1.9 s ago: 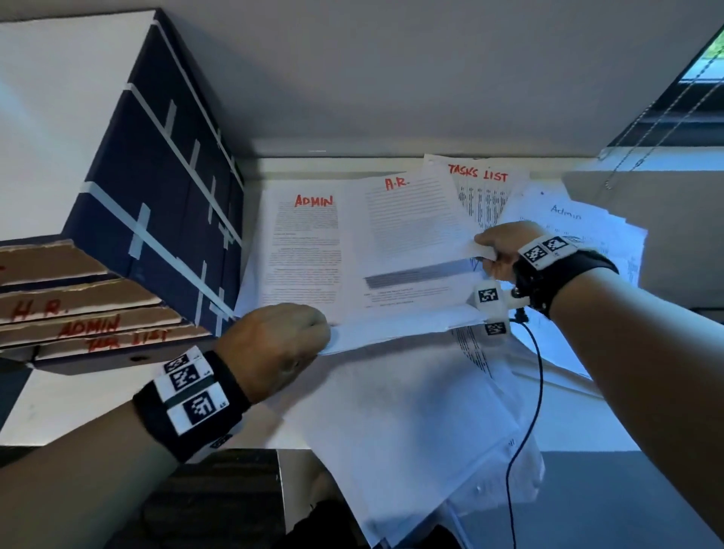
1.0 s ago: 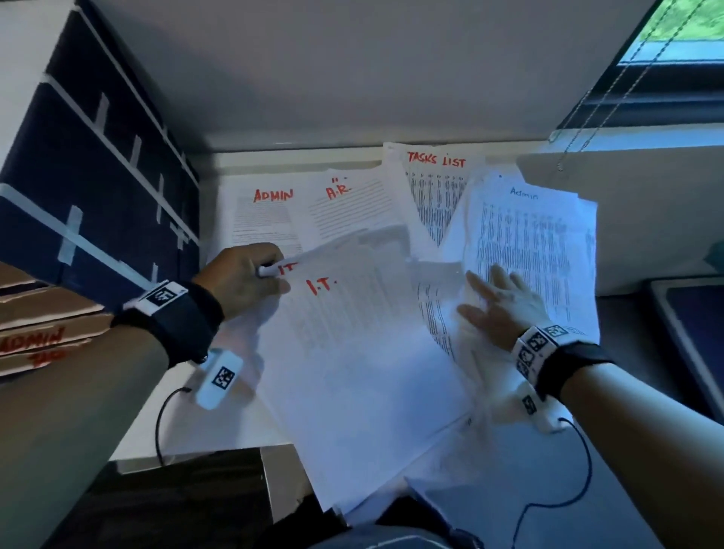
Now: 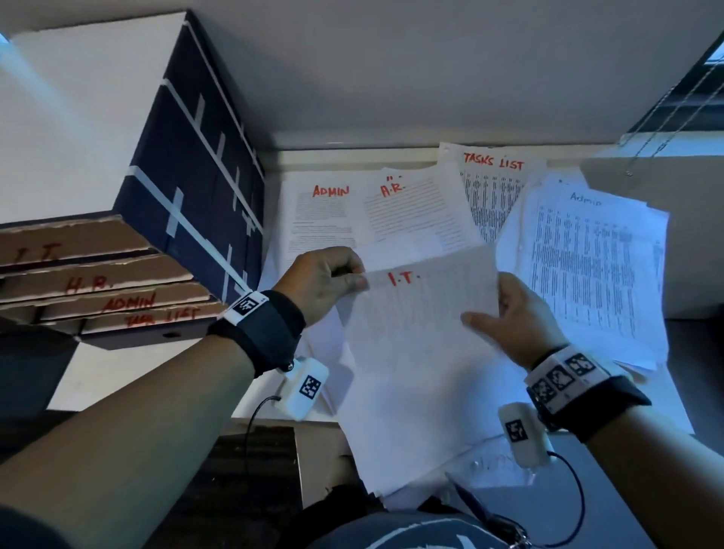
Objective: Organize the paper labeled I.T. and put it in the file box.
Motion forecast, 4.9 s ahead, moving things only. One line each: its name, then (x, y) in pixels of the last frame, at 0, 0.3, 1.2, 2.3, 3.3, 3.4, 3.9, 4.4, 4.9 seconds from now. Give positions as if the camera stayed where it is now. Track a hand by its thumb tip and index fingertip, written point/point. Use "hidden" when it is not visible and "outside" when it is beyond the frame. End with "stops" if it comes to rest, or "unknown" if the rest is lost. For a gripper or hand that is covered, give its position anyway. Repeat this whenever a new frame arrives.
bunch of papers labeled I.T.: (424, 368) (464, 358) (429, 390) (437, 399) (428, 384) (426, 390) (425, 371) (428, 371) (411, 354)
left hand: (365, 282)/(360, 281) (348, 257)/(351, 270) (359, 303)/(357, 304) (342, 313)/(324, 284) (364, 294)/(356, 290) (362, 287)/(344, 296) (362, 301)/(357, 295) (368, 288)/(350, 257) (313, 260)/(287, 250)
right hand: (464, 313)/(476, 294) (508, 296)/(508, 306) (469, 335)/(466, 330) (478, 342)/(477, 340) (481, 332)/(483, 329) (483, 333)/(479, 327) (481, 320)/(478, 311) (477, 314)/(493, 285) (444, 341)/(463, 295)

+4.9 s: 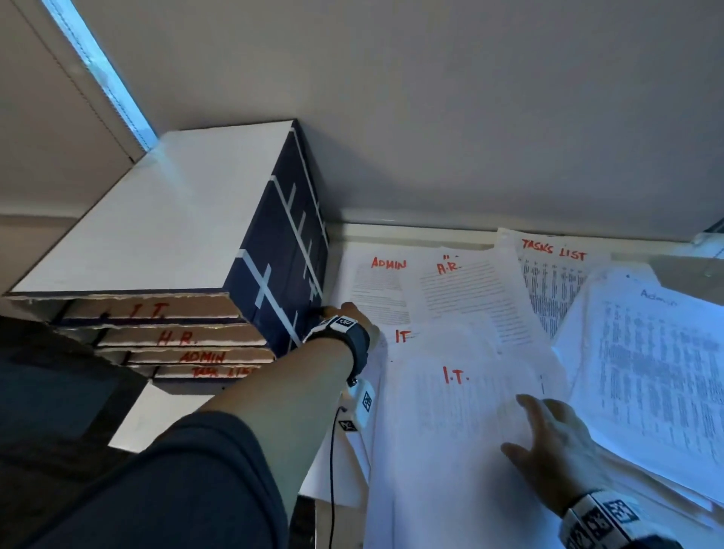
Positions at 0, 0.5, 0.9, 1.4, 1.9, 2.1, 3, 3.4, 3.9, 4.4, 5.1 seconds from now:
ADMIN papers with dense paragraphs: (376, 289) (385, 295) (420, 285) (380, 294) (380, 290) (382, 286) (409, 197) (592, 359) (643, 368) (653, 372) (674, 392)
ADMIN sheet with column lists: hidden hidden (371, 289) (371, 289) (371, 289) (371, 289) (371, 289) (371, 289) (371, 289) (376, 286) (590, 224)
left hand: (368, 329)/(343, 316) (348, 308)/(348, 311) (392, 332)/(392, 316) (363, 323)/(340, 300) (361, 323)/(333, 301) (360, 327)/(344, 323) (361, 247)/(362, 240) (498, 355)/(492, 366) (388, 325)/(355, 327) (370, 325)/(352, 321) (504, 236)/(509, 221)
right hand: (500, 438)/(521, 389) (500, 446)/(520, 392) (500, 448)/(518, 395) (499, 443)/(519, 390) (504, 435)/(530, 385) (503, 434)/(529, 384) (512, 405)/(550, 360) (678, 408)/(678, 425) (711, 400)/outside outside (656, 327)/(652, 293)

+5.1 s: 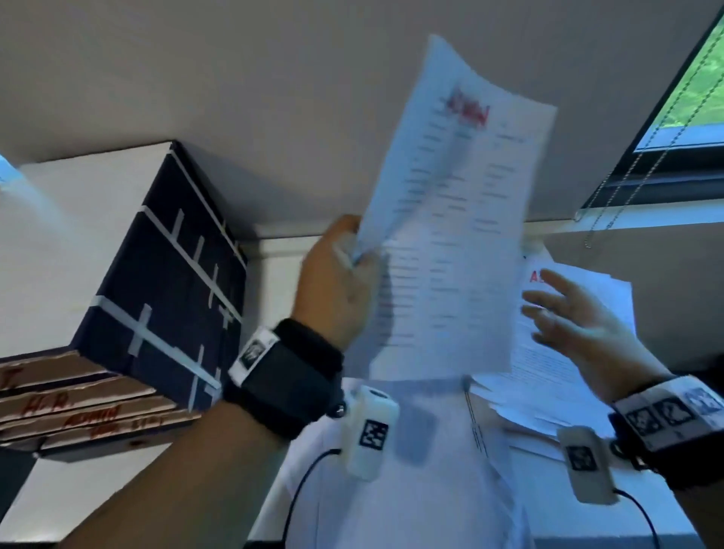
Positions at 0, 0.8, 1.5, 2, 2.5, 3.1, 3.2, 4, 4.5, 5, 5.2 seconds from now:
bunch of papers labeled I.T.: (407, 464) (407, 477) (390, 509) (403, 497) (446, 516) (429, 528) (429, 519) (398, 498) (424, 506) (419, 514) (419, 505)
ADMIN sheet with column lists: (447, 226) (565, 367) (521, 380) stops
left hand: (379, 245)/(381, 230) (356, 415)/(347, 358) (320, 423)/(328, 418) (323, 396)/(337, 388) (339, 421)/(324, 379) (327, 427)/(317, 382) (329, 426)/(319, 381) (309, 409)/(306, 421) (330, 416)/(326, 363) (319, 397)/(320, 406) (315, 401)/(320, 393)
right hand: (524, 312)/(527, 277) (594, 382)/(653, 371) (488, 405)/(481, 407) (477, 416)/(483, 407) (500, 451)/(506, 381) (456, 439)/(448, 419) (455, 441)/(451, 412) (451, 425)/(455, 399) (476, 448)/(462, 431) (463, 455)/(459, 430) (461, 442)/(454, 426)

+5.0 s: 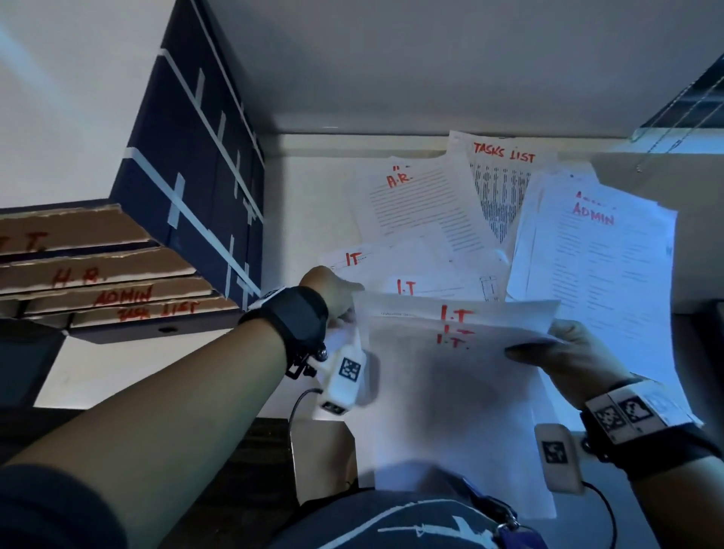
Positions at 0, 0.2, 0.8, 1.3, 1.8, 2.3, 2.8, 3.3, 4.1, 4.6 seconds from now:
bunch of papers labeled I.T.: (452, 402) (456, 399) (471, 415) (499, 395) (484, 380) (427, 370) (446, 334) (471, 290) (457, 236) (450, 234)
left hand: (352, 298)/(354, 305) (346, 301)/(349, 295) (363, 299)/(375, 295) (337, 290)/(336, 286) (341, 330)/(321, 285) (383, 262)/(388, 263) (391, 274)/(380, 281) (367, 271)/(347, 245) (377, 232)/(367, 195) (388, 253)/(392, 238)
right hand: (505, 354)/(496, 334) (498, 345)/(492, 330) (505, 347)/(498, 336) (587, 349)/(556, 330) (581, 327)/(568, 294) (503, 300)/(497, 265) (531, 292)/(518, 271) (546, 233)/(545, 232) (489, 248)/(502, 228) (484, 305)/(481, 297)

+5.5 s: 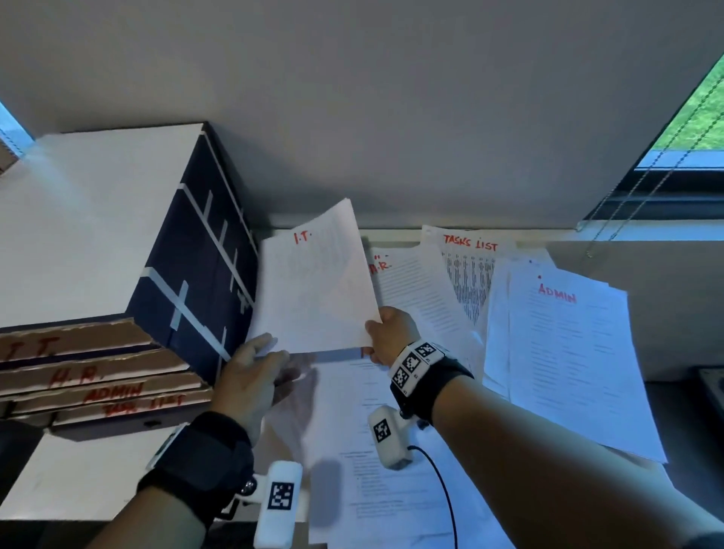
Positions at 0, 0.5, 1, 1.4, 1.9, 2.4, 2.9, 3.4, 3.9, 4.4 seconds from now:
bunch of papers labeled I.T.: (315, 285) (316, 287) (305, 316) stops
I.T. paper with printed outline text: (379, 458) (379, 458) (379, 458) (401, 434) (450, 410) (492, 407) (414, 475) (406, 477) (410, 469) (409, 468)
ADMIN sheet with lines of text: hidden hidden hidden hidden hidden (364, 395) (378, 334) (375, 340) (355, 343) (371, 330)
left hand: (284, 353)/(281, 339) (318, 365)/(312, 353) (346, 406)/(309, 379) (345, 400)/(331, 379) (393, 369)/(373, 386) (351, 379)/(348, 376) (341, 383)/(346, 373) (342, 385)/(345, 376) (355, 392)/(353, 371) (324, 378)/(324, 387)
right hand: (370, 323)/(364, 324) (361, 318)/(368, 315) (426, 399)/(450, 379) (458, 373)/(468, 386) (526, 366)/(518, 369) (555, 387)/(557, 385) (461, 391)/(454, 379) (463, 399)/(452, 395) (447, 398)/(446, 397) (461, 384)/(470, 396)

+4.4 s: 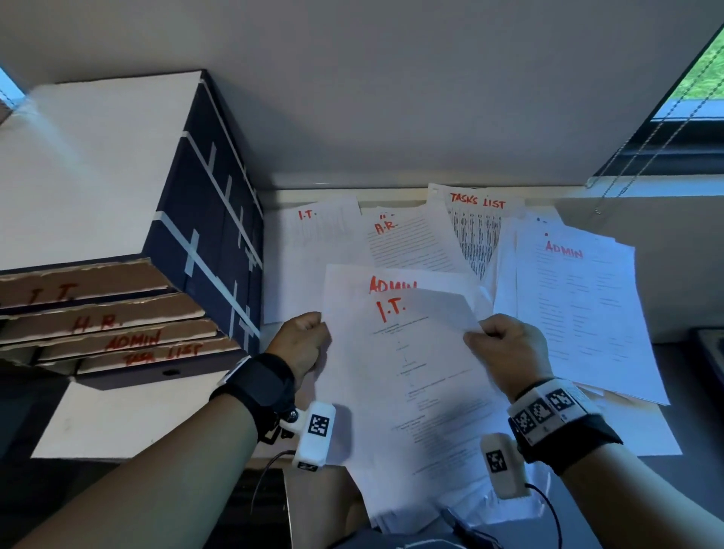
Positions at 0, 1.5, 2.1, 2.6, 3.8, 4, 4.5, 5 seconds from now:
I.T. paper with printed outline text: (419, 402) (415, 380) (392, 230) (347, 239) (324, 256) stops
ADMIN sheet with lines of text: (379, 283) (343, 413) (353, 390) (288, 384) (588, 295) (578, 306) stops
H.R. sheet with column lists: hidden hidden (412, 402) (412, 402) (412, 402) (412, 402) (405, 407) (431, 421)
left hand: (334, 330)/(334, 337) (364, 344)/(361, 352) (311, 336)/(312, 325) (262, 350)/(278, 335) (362, 354)/(340, 330) (359, 367)/(318, 340) (339, 357)/(321, 335) (364, 375)/(366, 374)
right hand: (467, 333)/(476, 344) (452, 352)/(456, 334) (446, 290)/(444, 287) (385, 259)/(388, 249) (636, 351)/(639, 352) (612, 340)/(648, 351) (448, 394)/(474, 366) (466, 358)/(494, 310)

